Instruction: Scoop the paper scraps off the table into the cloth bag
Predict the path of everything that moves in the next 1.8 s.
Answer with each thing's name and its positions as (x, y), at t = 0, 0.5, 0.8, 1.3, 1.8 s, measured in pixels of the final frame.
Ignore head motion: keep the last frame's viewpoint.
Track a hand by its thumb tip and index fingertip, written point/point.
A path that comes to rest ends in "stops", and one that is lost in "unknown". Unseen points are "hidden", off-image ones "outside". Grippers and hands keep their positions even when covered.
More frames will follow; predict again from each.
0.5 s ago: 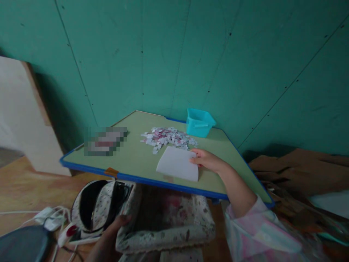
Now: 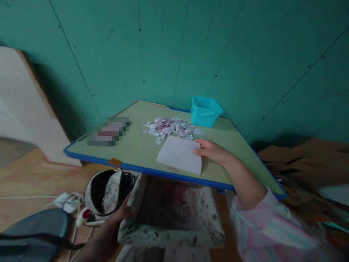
floral cloth bag: (171, 213) (178, 214) stops
left hand: (138, 208)/(143, 192) (143, 208)/(147, 193) (145, 204)/(151, 191) (145, 203)/(154, 199) (145, 205)/(151, 194)

